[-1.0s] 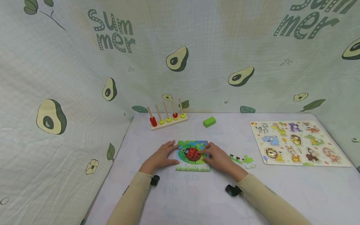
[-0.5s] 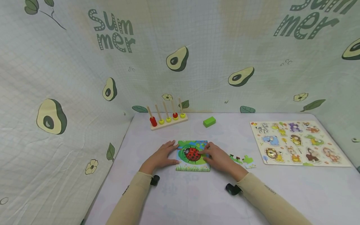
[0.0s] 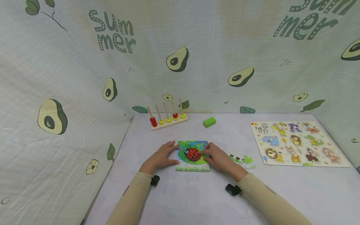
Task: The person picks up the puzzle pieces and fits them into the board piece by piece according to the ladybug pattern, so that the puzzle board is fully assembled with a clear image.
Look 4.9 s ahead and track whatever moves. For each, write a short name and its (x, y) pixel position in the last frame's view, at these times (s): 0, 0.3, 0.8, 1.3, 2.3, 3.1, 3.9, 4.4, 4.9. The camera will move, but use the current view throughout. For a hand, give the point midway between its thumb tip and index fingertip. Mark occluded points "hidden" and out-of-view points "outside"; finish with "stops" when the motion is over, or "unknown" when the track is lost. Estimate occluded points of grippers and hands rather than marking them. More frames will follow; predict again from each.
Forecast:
green and pale blue jigsaw piece: hidden hidden hidden (223, 164) (223, 162) (223, 162) (217, 159) (205, 158) (195, 160)
right hand: (203, 158) (204, 157) (210, 156) (220, 156) (224, 163) (225, 160) (219, 155) (208, 155) (196, 157)

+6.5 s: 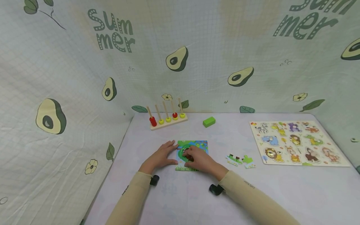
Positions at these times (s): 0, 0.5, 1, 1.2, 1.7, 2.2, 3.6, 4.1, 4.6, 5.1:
right hand: (184, 163) (183, 164) (183, 164) (183, 164) (187, 163) (200, 161) (235, 161) (234, 161) (233, 159) (231, 159)

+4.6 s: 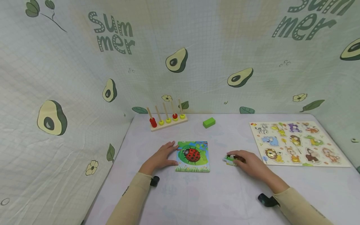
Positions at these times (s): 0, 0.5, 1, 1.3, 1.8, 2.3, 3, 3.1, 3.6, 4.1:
green jigsaw piece with red and black tips: (230, 160) (227, 161) (222, 159) (217, 159) (206, 161) (197, 163) (192, 164) stops
right hand: (233, 159) (231, 159) (227, 158) (222, 159) (210, 161) (201, 163) (194, 165) (193, 165) (193, 165) (192, 168)

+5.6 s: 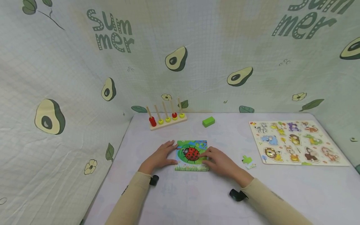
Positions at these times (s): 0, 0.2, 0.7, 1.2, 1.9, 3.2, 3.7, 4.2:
light green and white jigsaw piece: (248, 162) (248, 162) (248, 162) (248, 162) (248, 161) (246, 159) (237, 160) (227, 161)
right hand: (202, 162) (208, 162) (224, 162) (241, 161) (249, 163) (248, 157) (239, 159) (230, 160)

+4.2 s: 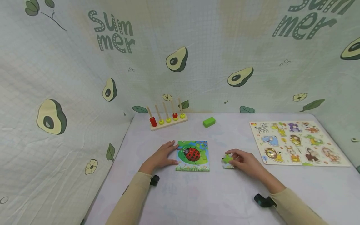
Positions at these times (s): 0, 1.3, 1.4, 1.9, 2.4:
light green and white jigsaw piece: (228, 161) (204, 161) (203, 161) (202, 161) hidden
right hand: (230, 160) (204, 162) stops

